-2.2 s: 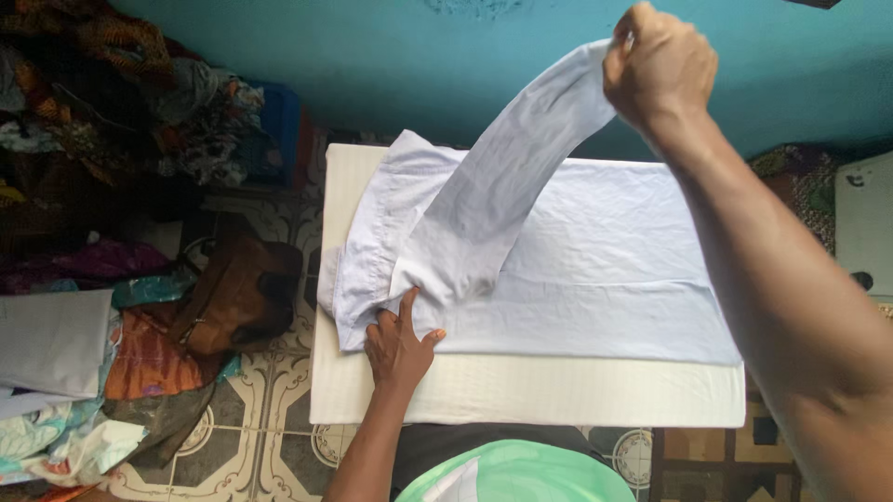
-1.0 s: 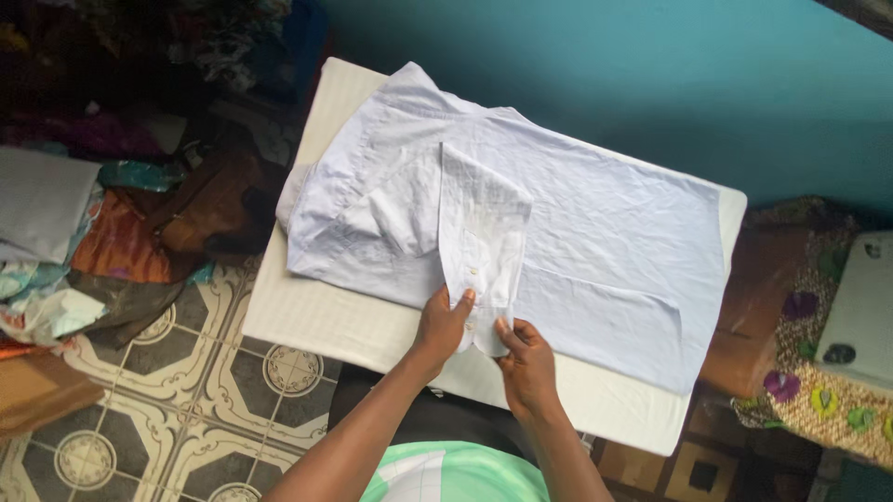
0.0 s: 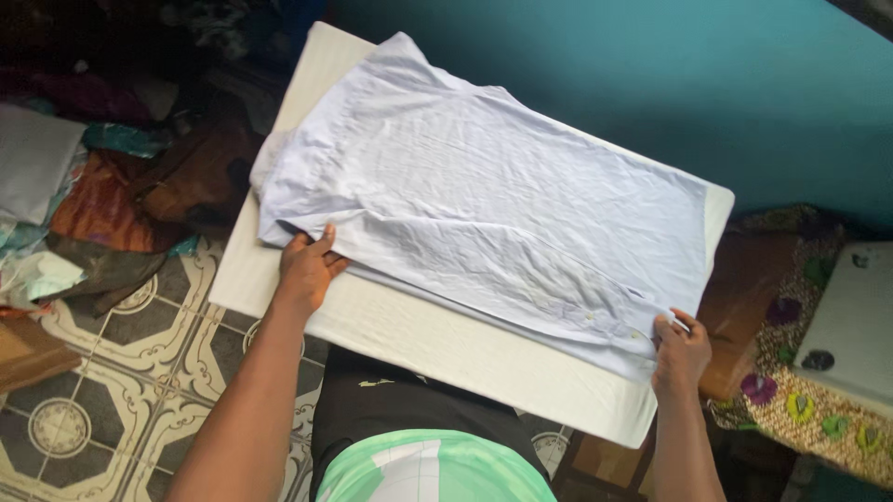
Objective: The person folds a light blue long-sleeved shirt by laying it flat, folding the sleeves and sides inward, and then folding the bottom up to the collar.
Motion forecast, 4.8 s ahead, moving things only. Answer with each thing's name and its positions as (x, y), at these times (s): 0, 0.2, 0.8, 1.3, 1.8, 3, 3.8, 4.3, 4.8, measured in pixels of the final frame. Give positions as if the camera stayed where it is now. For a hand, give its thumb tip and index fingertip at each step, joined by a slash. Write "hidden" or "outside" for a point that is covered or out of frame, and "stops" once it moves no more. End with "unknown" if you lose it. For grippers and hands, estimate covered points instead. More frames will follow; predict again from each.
left hand: (331, 224)/(331, 229) (330, 226)/(330, 235) (369, 234)/(346, 225) (442, 284)/(447, 232) (361, 259)/(352, 209) (506, 289)/(504, 238) (406, 229)/(389, 177) (368, 71)/(346, 65) (381, 77)/(366, 54)
right hand: (658, 318)/(673, 310) (649, 312)/(661, 306) (594, 298)/(609, 285) (506, 287)/(544, 246) (505, 285)/(544, 250) (643, 323)/(656, 338) (517, 295)/(553, 260) stops

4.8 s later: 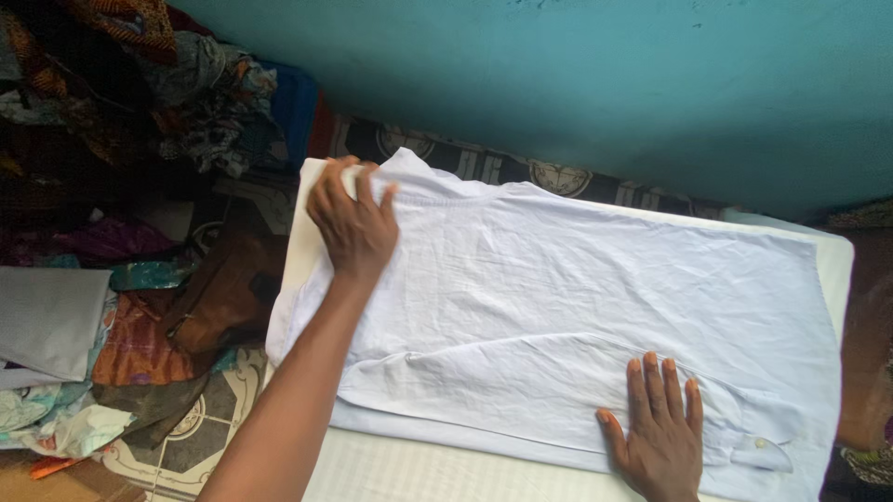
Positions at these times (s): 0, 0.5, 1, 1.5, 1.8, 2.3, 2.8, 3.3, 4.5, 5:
light blue long-sleeved shirt: (558, 332) (551, 333) (563, 327) (557, 331) (569, 311) (564, 313) (568, 327) (536, 319) (541, 334) (557, 333)
left hand: (394, 188)/(373, 170) (414, 258)/(387, 208) (528, 310)/(514, 240) (526, 314)/(514, 243) (525, 315)/(514, 244) (522, 305)/(508, 236) (531, 300)/(515, 231) (501, 294)/(495, 258) (379, 362)/(384, 335) (543, 409)/(552, 357)
right hand: (603, 413)/(637, 362) (603, 391)/(639, 353) (695, 306)/(726, 259) (547, 305)/(567, 249) (749, 260)/(795, 223) (678, 322)/(726, 276) (676, 352)/(712, 317) (766, 431)/(779, 425) (668, 413)/(709, 379) (541, 395)/(565, 345)

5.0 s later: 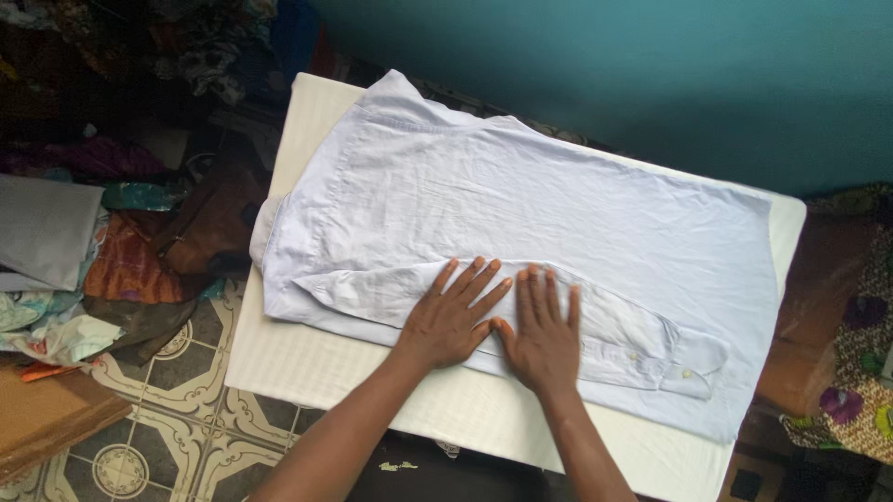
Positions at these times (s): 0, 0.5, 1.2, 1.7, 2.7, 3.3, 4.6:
light blue long-sleeved shirt: (516, 258) (518, 259) (513, 239) (522, 248) (526, 252) (507, 294) (503, 286)
left hand: (497, 325)/(509, 278) (401, 289)/(385, 232) (391, 160)/(379, 109) (433, 182)/(430, 127) (410, 76)/(382, 78) (336, 215)/(308, 207) (377, 290)/(364, 280)
right hand: (497, 316)/(523, 271) (531, 315)/(566, 271) (505, 245)/(543, 199) (463, 217)/(494, 166) (728, 196)/(736, 181) (695, 330)/(700, 327) (459, 302)/(477, 298)

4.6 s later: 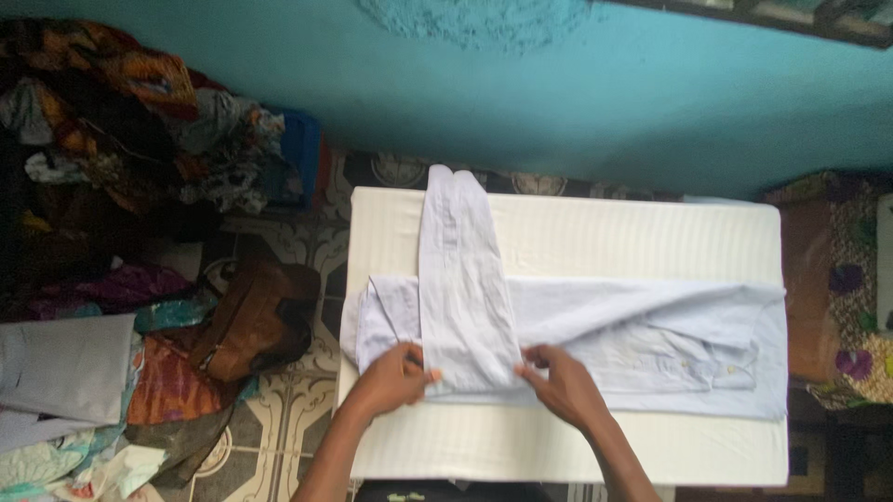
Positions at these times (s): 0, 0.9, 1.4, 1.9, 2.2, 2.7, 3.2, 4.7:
light blue long-sleeved shirt: (558, 342) (559, 330) (570, 337) (573, 344) (558, 330) (553, 323) (545, 317) (560, 338)
left hand: (442, 372)/(423, 363) (447, 383)/(441, 384) (452, 378)/(443, 385) (473, 399)/(464, 397) (475, 372)/(452, 360) (458, 374)/(455, 365) (460, 367)/(458, 358) (491, 404)/(486, 386)
right hand: (519, 365)/(531, 356) (528, 421)/(537, 412) (514, 382)/(522, 368) (509, 402)/(503, 389) (502, 390)/(496, 375) (478, 378)/(480, 368) (472, 367)/(477, 363) (486, 387)/(482, 381)

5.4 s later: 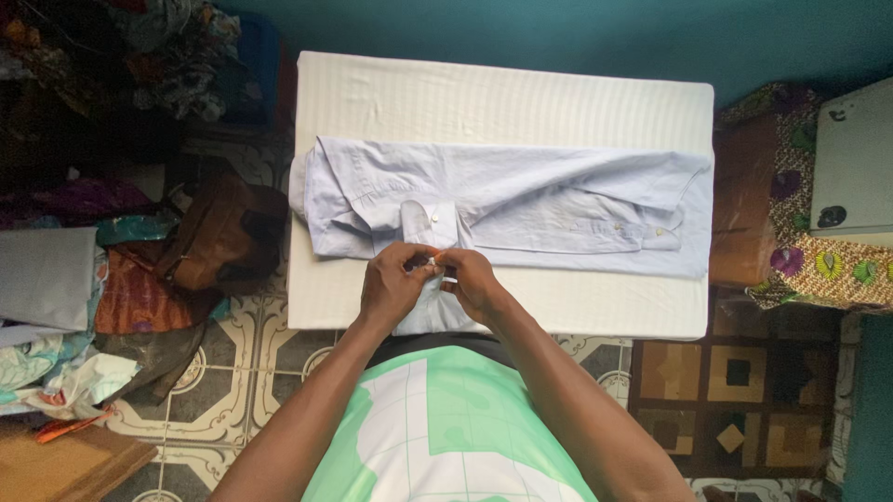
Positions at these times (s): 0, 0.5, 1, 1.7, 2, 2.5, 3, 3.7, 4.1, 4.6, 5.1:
left hand: (436, 270)/(433, 254) (425, 256)/(429, 245) (423, 255)/(426, 246) (430, 253)/(432, 246) (433, 256)/(423, 253) (428, 256)/(420, 257) stops

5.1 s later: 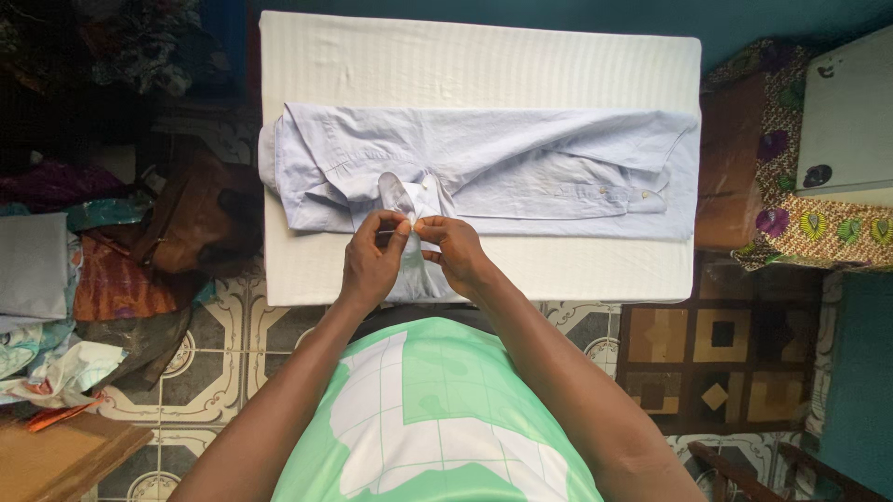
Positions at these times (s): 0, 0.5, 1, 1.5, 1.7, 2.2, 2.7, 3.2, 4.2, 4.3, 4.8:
left hand: (406, 225)/(402, 220) (411, 230)/(411, 235) (396, 207)/(402, 218) (396, 174)/(410, 175) (398, 181)/(414, 182) (416, 192)/(389, 178) (416, 195)/(403, 194) (421, 197)/(416, 186) (413, 194)/(410, 186) stops
right hand: (420, 225)/(416, 228) (417, 228)/(415, 232) (413, 241)/(411, 243) (426, 178)/(432, 173) (420, 182)/(423, 177) (419, 195)/(425, 194) (424, 201)/(424, 196) (427, 198)/(426, 193) (432, 193)/(426, 191) (434, 195)/(427, 190) (425, 201)/(426, 192)

